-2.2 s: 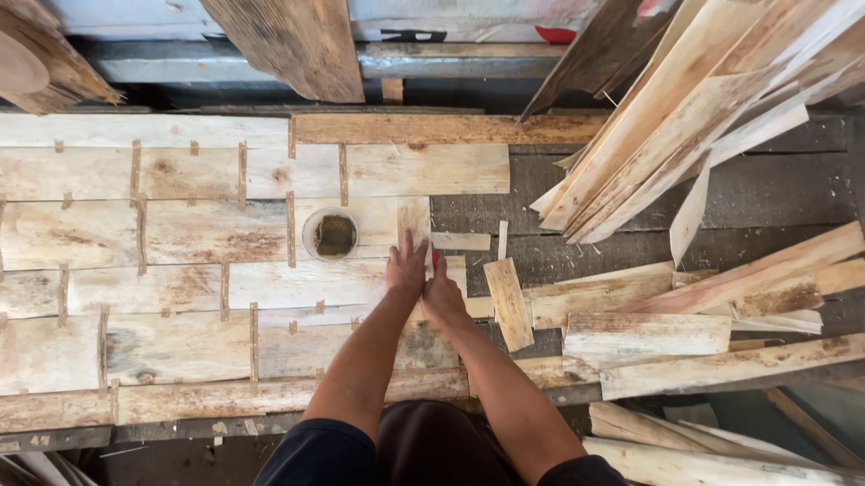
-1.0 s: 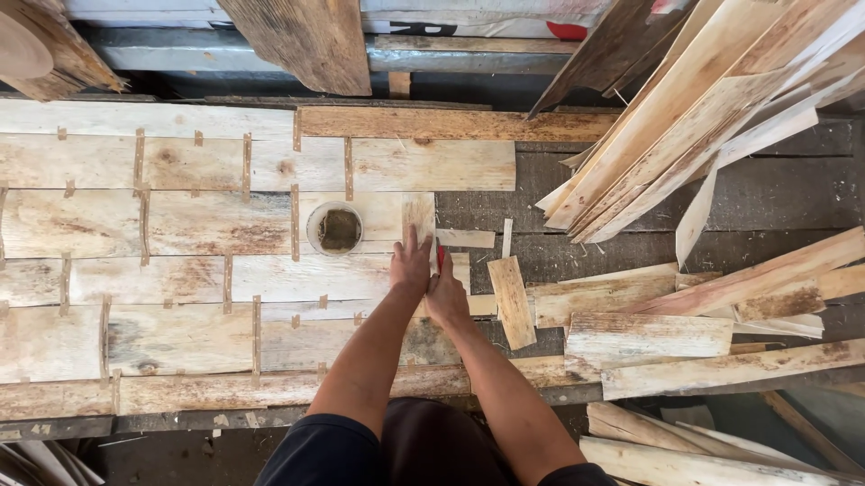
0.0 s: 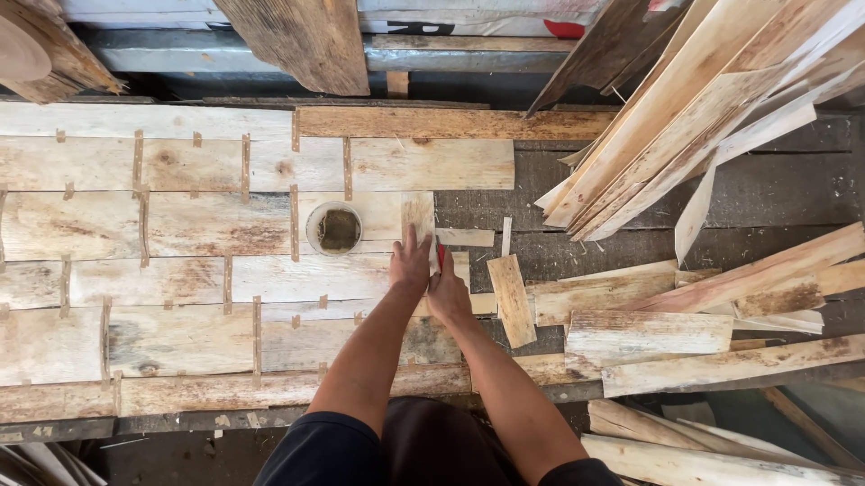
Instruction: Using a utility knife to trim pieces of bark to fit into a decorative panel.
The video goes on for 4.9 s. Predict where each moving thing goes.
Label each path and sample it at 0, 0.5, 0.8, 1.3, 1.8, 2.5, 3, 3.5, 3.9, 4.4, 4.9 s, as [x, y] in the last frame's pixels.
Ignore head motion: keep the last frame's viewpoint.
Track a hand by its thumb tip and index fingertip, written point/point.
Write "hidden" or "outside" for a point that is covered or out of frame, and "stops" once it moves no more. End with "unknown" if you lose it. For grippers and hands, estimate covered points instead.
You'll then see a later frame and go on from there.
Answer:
red utility knife: [441, 255] [456, 278] [452, 298] [457, 308] stops
short streaked rectangular bark piece: [418, 229] [413, 229] [402, 232] [394, 233] stops
small pale bark strip: [466, 238] [466, 238] [466, 238] [466, 238] [466, 238] [466, 238] [466, 238] [446, 231] [441, 220] [473, 210] [473, 210]
left hand: [423, 272]/[428, 231] [438, 267]/[418, 229] [426, 269]/[401, 227] [421, 274]/[409, 239] [427, 275]/[421, 236] stops
right hand: [435, 273]/[451, 249] [454, 291]/[461, 288] [459, 307]/[468, 299] [437, 247]/[444, 238] [434, 243]/[437, 241] [431, 245]/[435, 244] [432, 245]/[437, 242] [458, 229]/[454, 223] [438, 225]/[441, 221] [439, 206]/[434, 196] [433, 218]/[433, 209]

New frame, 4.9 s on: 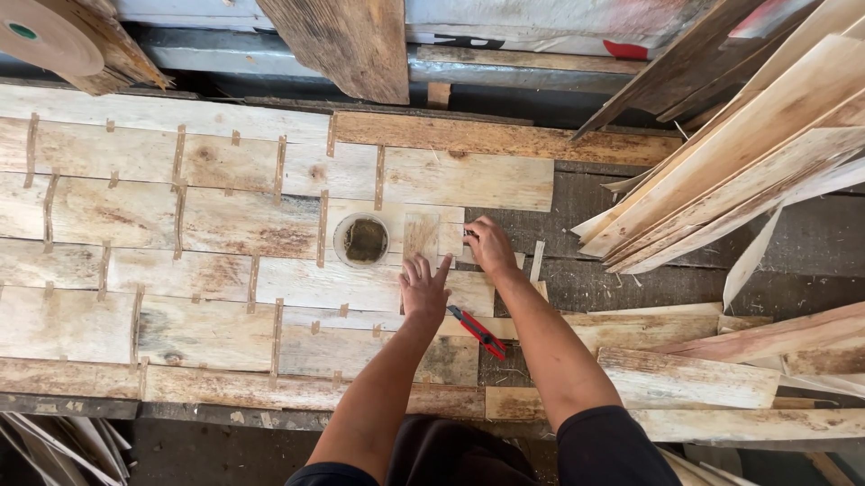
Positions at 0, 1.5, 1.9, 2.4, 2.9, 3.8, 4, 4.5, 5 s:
red utility knife: [478, 332] [478, 332] [478, 332] [478, 332] [478, 332] [479, 322] [476, 323] [491, 345] [500, 359]
small pale bark strip: [515, 259] [515, 259] [489, 271] [515, 261] [504, 266] [513, 346] [506, 352] [500, 372] [506, 378]
left hand: [449, 291]/[447, 253] [449, 294]/[447, 254] [449, 294]/[448, 254] [450, 294]/[447, 253] [449, 295]/[447, 254] [424, 341]/[403, 317] [448, 377]/[432, 342] [460, 404]/[456, 359] [474, 394]/[477, 362]
right hand: [463, 238]/[464, 228] [483, 248]/[483, 228] [478, 272]/[481, 250] [506, 263]/[507, 262] [510, 262]/[504, 259] [484, 348]/[492, 318] [489, 341]/[490, 318] [490, 363]/[502, 349] [494, 379]/[507, 368]

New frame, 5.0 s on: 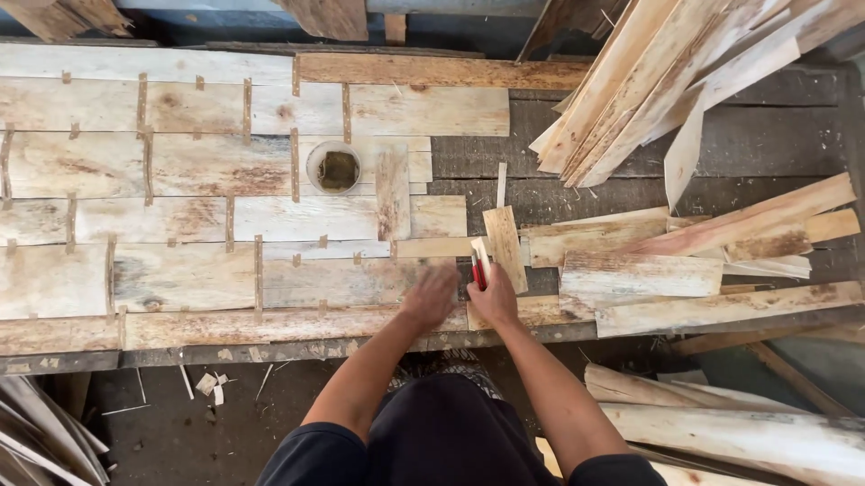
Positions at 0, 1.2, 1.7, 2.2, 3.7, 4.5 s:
red utility knife: [478, 273] [429, 297] stops
small pale bark strip: [481, 255] [437, 270] [504, 255] [503, 264] stops
bundle of long bark sheets: [624, 84] [624, 84] [624, 84] [624, 84] [603, 46] [544, 62]
long narrow mottled bark strip: hidden hidden hidden hidden outside [739, 23]
left hand: [457, 300]/[457, 274] [426, 299]/[420, 298] [421, 304]/[421, 300] [460, 251]/[450, 255] [587, 69]/[571, 85] [563, 114]/[578, 116]
right hand: [474, 286]/[485, 277] [441, 280]/[446, 281] [507, 271]/[517, 266] [543, 236]/[558, 227] [629, 119]/[658, 107] [601, 142]/[645, 114]

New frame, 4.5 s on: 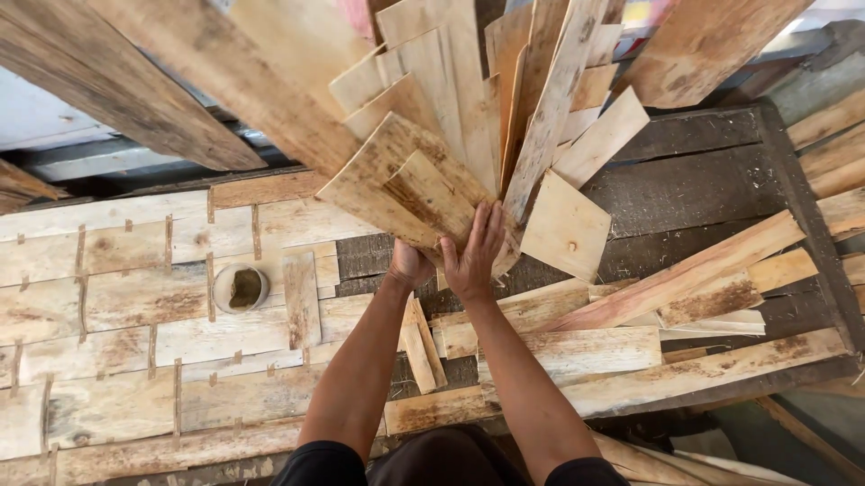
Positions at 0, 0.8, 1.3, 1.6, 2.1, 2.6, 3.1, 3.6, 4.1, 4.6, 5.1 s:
bundle of long bark sheets: [412, 155] [258, 215] [44, 267] outside outside outside outside outside outside outside outside
long narrow mottled bark strip: [551, 108] [328, 206] [47, 304] [17, 297] outside outside outside outside [81, 214] [94, 223] [9, 169]
left hand: [411, 211]/[441, 205] [285, 274]/[313, 260] [108, 323]/[156, 305] [79, 327]/[119, 308] [27, 319]/[65, 298] [18, 257]/[57, 244] [32, 224]/[73, 215] [15, 260]/outside [46, 265]/outside [54, 266]/[6, 261] [52, 269]/[11, 262]
right hand: [443, 237]/[485, 202] [288, 316]/[334, 274] [96, 377]/[142, 336] [55, 379]/[106, 334] [11, 364]/[64, 314] outside/[32, 267] outside/[41, 243] [35, 278]/[62, 243] [143, 244]/[167, 232] [159, 243]/[171, 245] [152, 219]/[146, 214]

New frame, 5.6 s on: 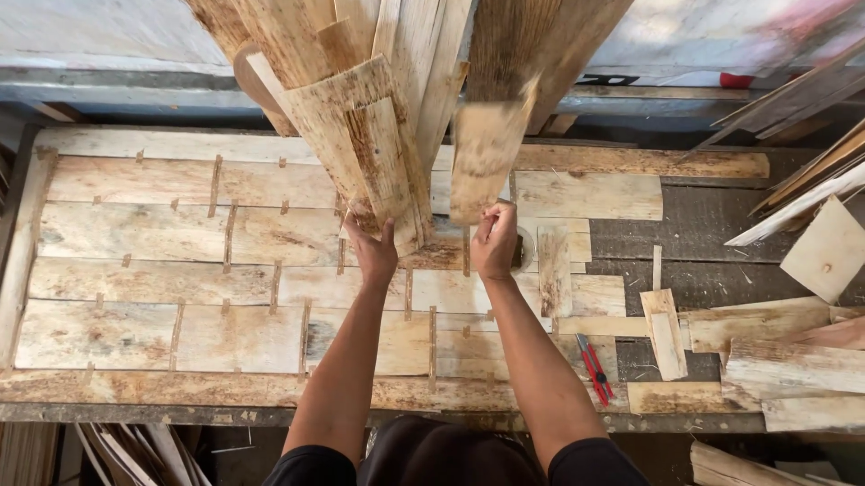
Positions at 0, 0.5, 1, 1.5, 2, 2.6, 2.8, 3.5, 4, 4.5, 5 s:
bundle of long bark sheets: [365, 108] [373, 132] [357, 101] stops
long narrow mottled bark strip: [487, 155] [392, 170] [388, 176] stops
roll of brown paper tape: [251, 76] [251, 76] [251, 76] [251, 76] [251, 76] [251, 76] [282, 86] [289, 90] [295, 88] [334, 92] [334, 92]
curled length of brown paper tape: hidden hidden hidden hidden hidden hidden hidden hidden hidden [281, 127] [305, 189]
left hand: [391, 219]/[353, 210] [404, 261]/[371, 239] [403, 273]/[396, 267] [339, 248]/[345, 259] [281, 197]/[287, 201] [285, 165]/[291, 167] [282, 155]/[283, 148] [265, 106]/[244, 80] [248, 98]/[248, 98] [261, 128]/[257, 122] [273, 219]/[291, 208]
right hand: [488, 212]/[488, 213] [439, 255]/[436, 238] [435, 285]/[439, 287] [345, 266]/[343, 255] [322, 165]/[348, 146] [350, 90]/[385, 84] [359, 94]/[383, 88] [328, 81]/[354, 70] [265, 85]/[265, 81] [296, 129]/[301, 121] [342, 179]/[345, 167]

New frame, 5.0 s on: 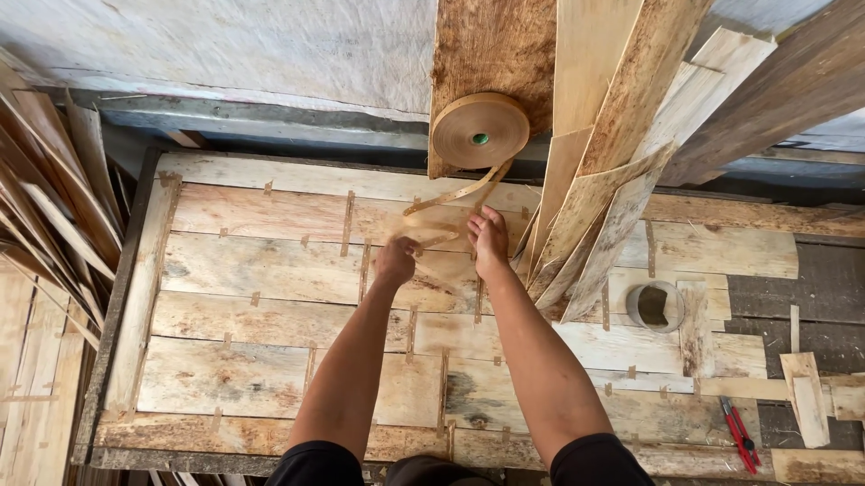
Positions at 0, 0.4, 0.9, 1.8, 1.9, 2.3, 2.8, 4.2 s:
curled length of brown paper tape: [439, 229] [437, 245] [439, 248] [443, 257] [445, 250] [455, 242] [457, 247] [478, 301]
left hand: [402, 258]/[418, 247] [404, 242]/[409, 241] [407, 264]/[399, 256] [421, 253]/[404, 245] [428, 236]/[416, 225] [465, 189]/[463, 175] [476, 173]/[473, 177] [562, 392]/[551, 390]
right hand: [485, 222]/[483, 209] [458, 237]/[454, 231] [473, 264]/[474, 255] [460, 266]/[468, 262] [469, 236]/[477, 230] [485, 166]/[489, 165] [483, 166]/[482, 170] [574, 379]/[571, 384]

